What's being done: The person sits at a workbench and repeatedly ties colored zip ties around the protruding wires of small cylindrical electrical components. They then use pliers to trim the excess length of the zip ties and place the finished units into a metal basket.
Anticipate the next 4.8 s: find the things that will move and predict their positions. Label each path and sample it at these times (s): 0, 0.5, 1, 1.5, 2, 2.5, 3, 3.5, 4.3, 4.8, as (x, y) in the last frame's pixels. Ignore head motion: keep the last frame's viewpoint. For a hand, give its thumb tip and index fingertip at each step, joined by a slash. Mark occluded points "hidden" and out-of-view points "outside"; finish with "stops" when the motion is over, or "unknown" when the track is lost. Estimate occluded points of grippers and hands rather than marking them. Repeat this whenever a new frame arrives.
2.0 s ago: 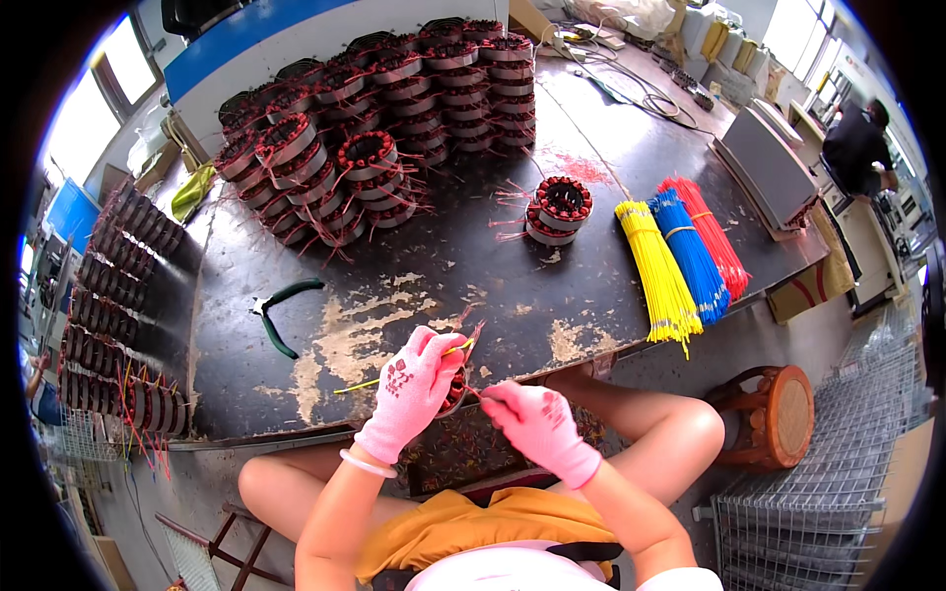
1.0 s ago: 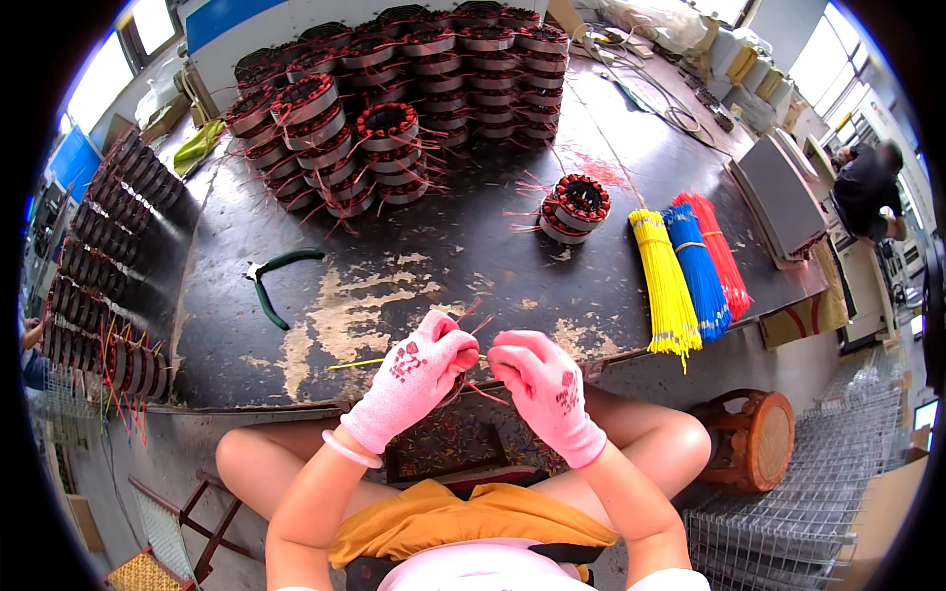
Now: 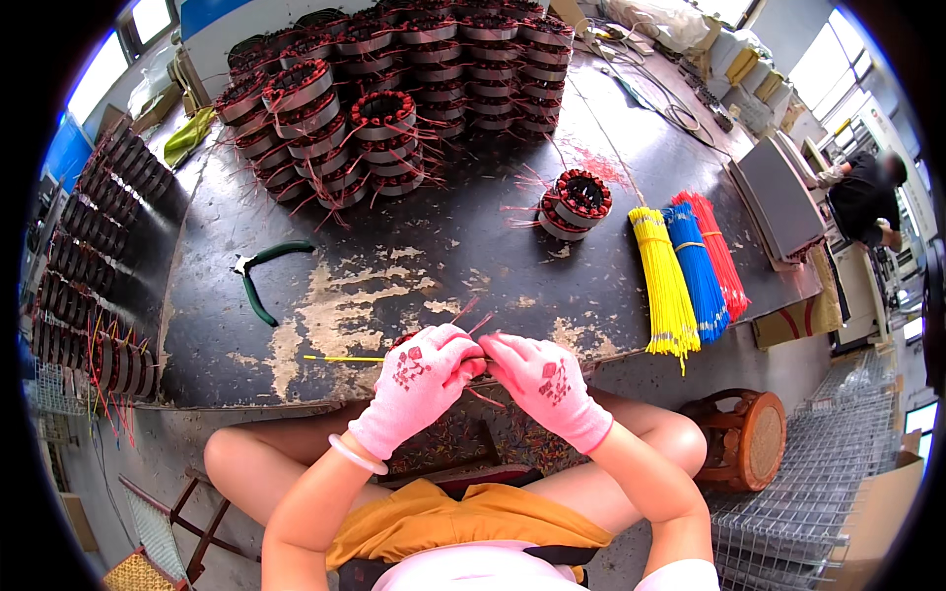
ring-shaped stator with copper windings: (418, 359) (416, 360) (415, 359) (416, 361) (414, 359) (415, 360) (413, 361) (414, 360) (426, 375) (426, 383)
yellow lead wire: (387, 359) (385, 360) (386, 360) (386, 360) (387, 355) (390, 356) (388, 358) (388, 356) (393, 376) (399, 374)
left hand: (469, 365)/(473, 356) (470, 370)/(471, 360) (471, 370)/(477, 359) (470, 375)/(475, 365) (468, 373)/(474, 364) (470, 377)/(475, 366) (470, 377)/(475, 368) (470, 376)/(473, 368) (421, 355)/(437, 334) (439, 349)/(441, 330)
right hand: (487, 370)/(489, 347) (488, 366)/(494, 359) (489, 366)/(485, 378) (514, 358)/(516, 371) (488, 371)/(484, 380) (489, 364)/(488, 382) (492, 379)/(489, 384) (499, 362)/(490, 374) (472, 365)/(482, 370) (687, 334)/(684, 349)

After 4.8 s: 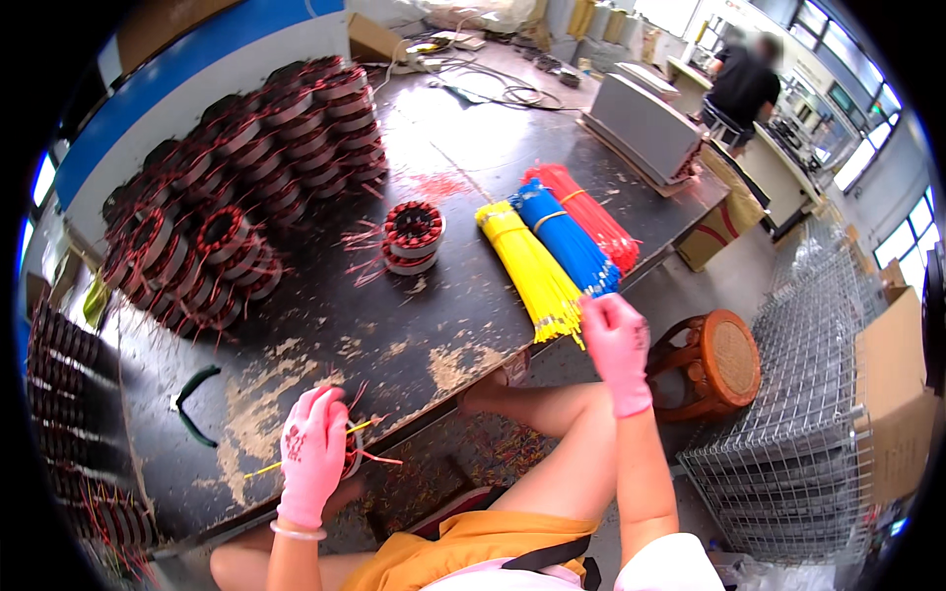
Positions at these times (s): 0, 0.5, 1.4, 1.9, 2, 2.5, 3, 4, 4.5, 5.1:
ring-shaped stator with copper windings: (338, 448) (337, 445) (329, 446) (329, 446) (329, 446) (318, 443) (318, 441) stops
blue lead wire: hidden hidden (627, 260) (287, 441) (304, 435) (312, 436) (294, 436) (309, 439) stops
left hand: (339, 414)/(337, 397) (335, 408)/(334, 393) (337, 410)/(318, 379) (322, 425)/(312, 401) (327, 419)/(324, 393) (355, 415)/(354, 400) (362, 417)/(355, 406) (374, 421)/(369, 412) stops
right hand: (574, 304)/(580, 318) (601, 268)/(611, 273) (642, 298)/(645, 304) (375, 397)/(385, 391) (358, 405)/(368, 402) (384, 410)/(380, 401) (378, 402)/(370, 395) (393, 415)/(388, 408) (385, 419)/(377, 401) (396, 424)/(382, 415)

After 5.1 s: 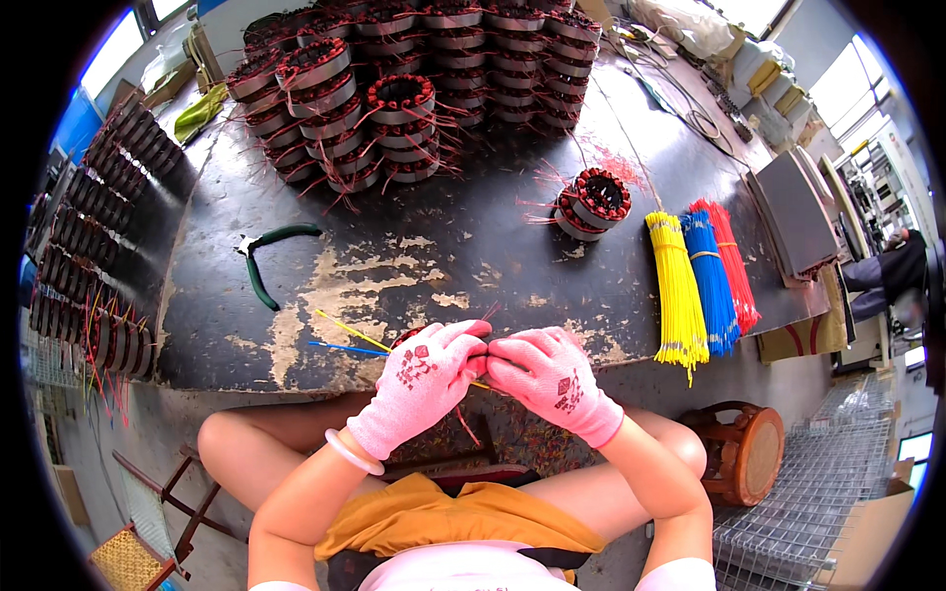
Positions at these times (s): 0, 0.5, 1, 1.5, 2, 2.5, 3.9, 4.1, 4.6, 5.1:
ring-shaped stator with copper windings: (420, 358) (419, 357) (417, 358) (417, 357) (417, 357) (416, 358) hidden (439, 381) (442, 376) (447, 375)
yellow lead wire: (396, 353) (396, 352) (396, 354) (397, 354) (395, 351) (396, 354) (428, 359) (409, 358) stops
left hand: (475, 364)/(479, 349) (477, 367)/(481, 353) (472, 367)/(478, 354) (473, 368)/(481, 354) (480, 369)/(480, 358) (468, 370)/(479, 356) (460, 344)/(474, 319) (440, 343)/(455, 320) (435, 342)/(450, 319) (443, 344)/(454, 321)
right hand: (497, 378)/(493, 365) (495, 359)/(496, 351) (497, 362)/(496, 351) (495, 360)/(496, 359) (500, 367)/(498, 367) (501, 375)/(512, 359) (492, 351)/(505, 358) (652, 318)/(647, 315) (736, 291)/(741, 297) (749, 300)/(748, 311)

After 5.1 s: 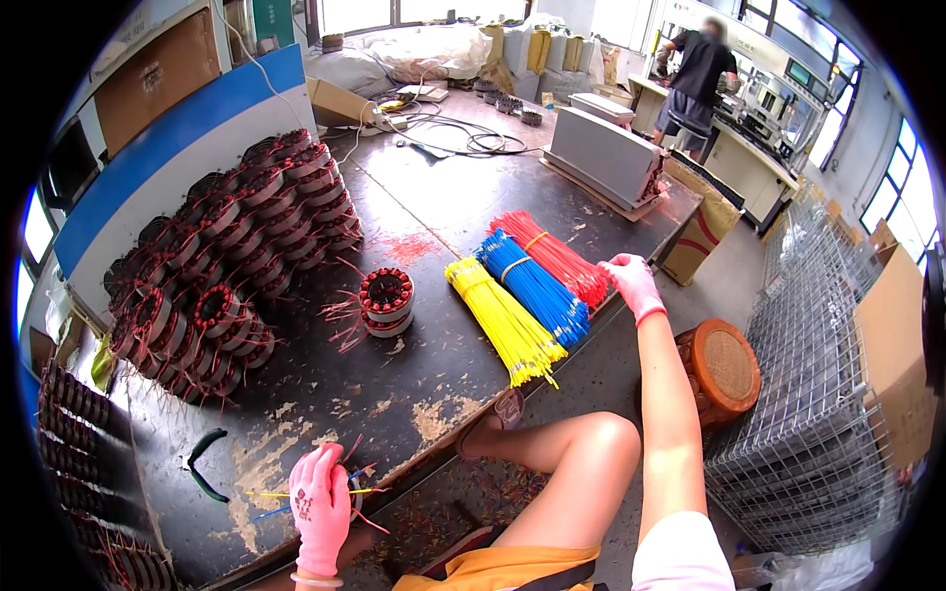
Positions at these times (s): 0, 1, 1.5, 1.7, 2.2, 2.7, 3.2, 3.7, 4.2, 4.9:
yellow lead wire: (318, 493) (261, 498) (307, 494) stops
red lead wire: (568, 248) (285, 513) (315, 505) (314, 505) (300, 496) (308, 502) (315, 503) stops
left hand: (338, 473)/(335, 452) (370, 497)/(365, 474) (332, 464)/(327, 444) (342, 468)/(336, 455) (352, 474)/(348, 463) (350, 474)/(348, 463) (358, 475)/(352, 462) (364, 475)/(358, 467) stops
right hand: (597, 264)/(604, 272) (385, 486)/(389, 475) (350, 457)/(351, 455) (366, 461)/(363, 454) (368, 459)/(360, 451) (370, 453)/(360, 449) (365, 453)/(361, 448) (379, 468)/(359, 440) (381, 469)/(381, 469) (375, 462)/(369, 453)

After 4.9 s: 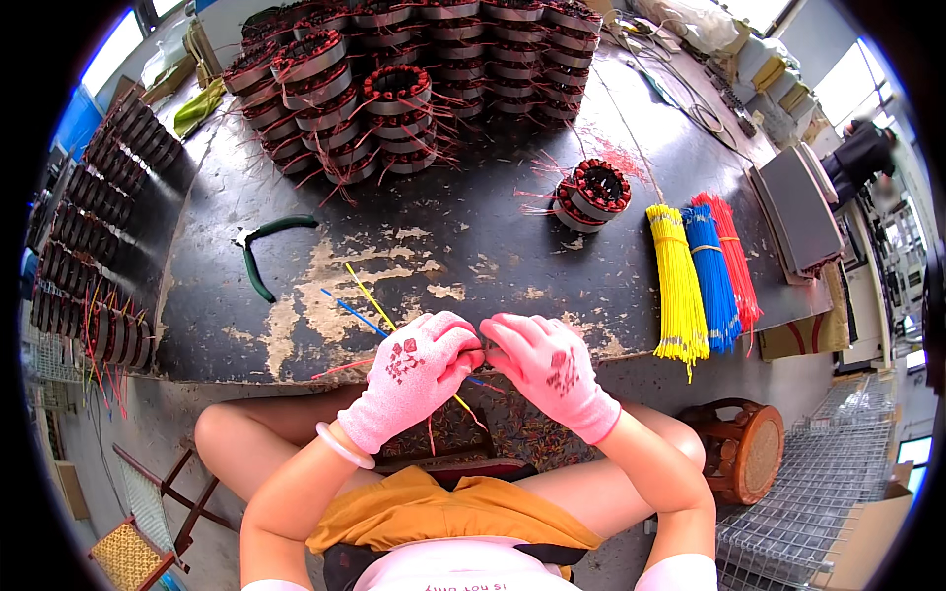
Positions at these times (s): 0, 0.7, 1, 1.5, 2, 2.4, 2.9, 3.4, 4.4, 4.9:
yellow lead wire: (405, 340) (404, 341) (407, 341) (406, 341) (398, 342) (395, 339) (396, 337) (394, 342) (372, 330) (357, 323)
left hand: (468, 357)/(470, 348) (465, 358)/(469, 350) (470, 358)/(471, 350) (472, 363)/(475, 353) (457, 356)/(462, 349) (461, 361)/(465, 350) (461, 361)/(466, 351) (462, 353)/(462, 346) (446, 387)/(437, 304) (446, 385)/(430, 310)
right hand: (491, 348)/(489, 333) (489, 356)/(497, 351) (489, 357)/(488, 357) (493, 364)/(498, 362) (506, 367)/(507, 341) (486, 364)/(483, 370) (486, 342)/(479, 361) (512, 343)/(522, 336) (352, 268)/(376, 234) (281, 282)/(309, 222)

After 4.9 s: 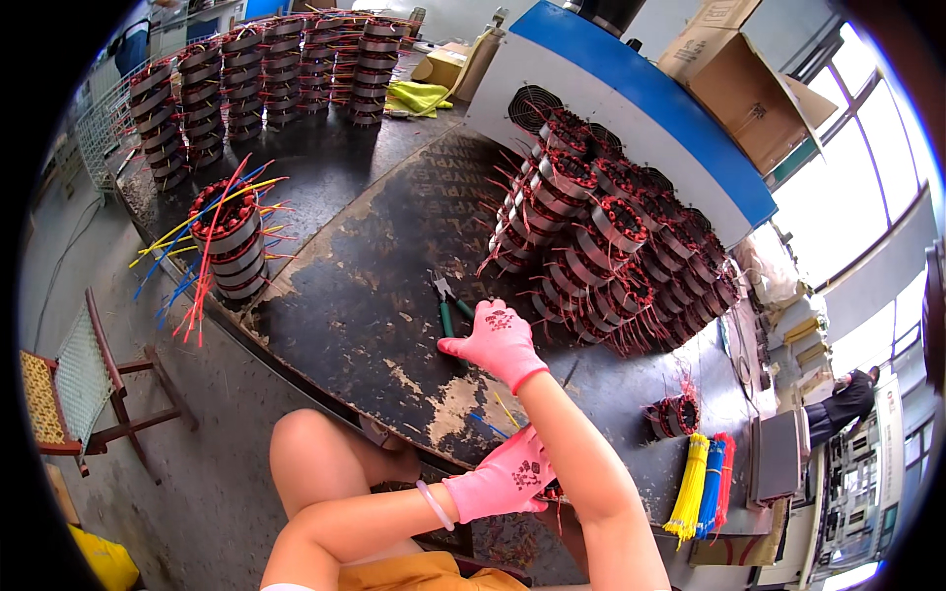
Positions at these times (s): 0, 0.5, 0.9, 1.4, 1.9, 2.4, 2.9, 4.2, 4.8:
ring-shaped stator with copper windings: (544, 476) (542, 471) (544, 443) (545, 442) (545, 442) (543, 441) (544, 441) (538, 438) (523, 421)
yellow lead wire: (525, 434) (533, 448) (534, 424) (538, 423) (539, 424) (535, 428) (535, 428) (521, 429) (497, 425)
blue lead wire: (514, 442) (521, 444) (539, 433) (539, 429) (541, 430) (536, 431) (533, 429) (523, 437) (511, 424)
red lead wire: (527, 463) (523, 463) (530, 432) (533, 428) (535, 429) (531, 434) (529, 436) (519, 445) (508, 441)
green-handled cutting pliers: (454, 309) (631, 413) (618, 501) (602, 492) (605, 487) (614, 490) (604, 490) (601, 487) (591, 487)
left hand: (544, 502)/(564, 448) (538, 501)/(568, 445) (526, 480)/(572, 431) (522, 477)/(573, 431) (523, 478)/(573, 430) (525, 475)/(568, 420) (526, 473)/(571, 417) (532, 472)/(550, 405) (531, 447)/(517, 386)
right hand: (439, 345)/(484, 311) (641, 428)/(595, 413) (613, 507)/(583, 506) (596, 503)/(568, 503) (596, 495)/(572, 501) (610, 495)/(573, 498) (601, 494)/(569, 503) (595, 489)/(569, 497) (590, 489)/(555, 496)

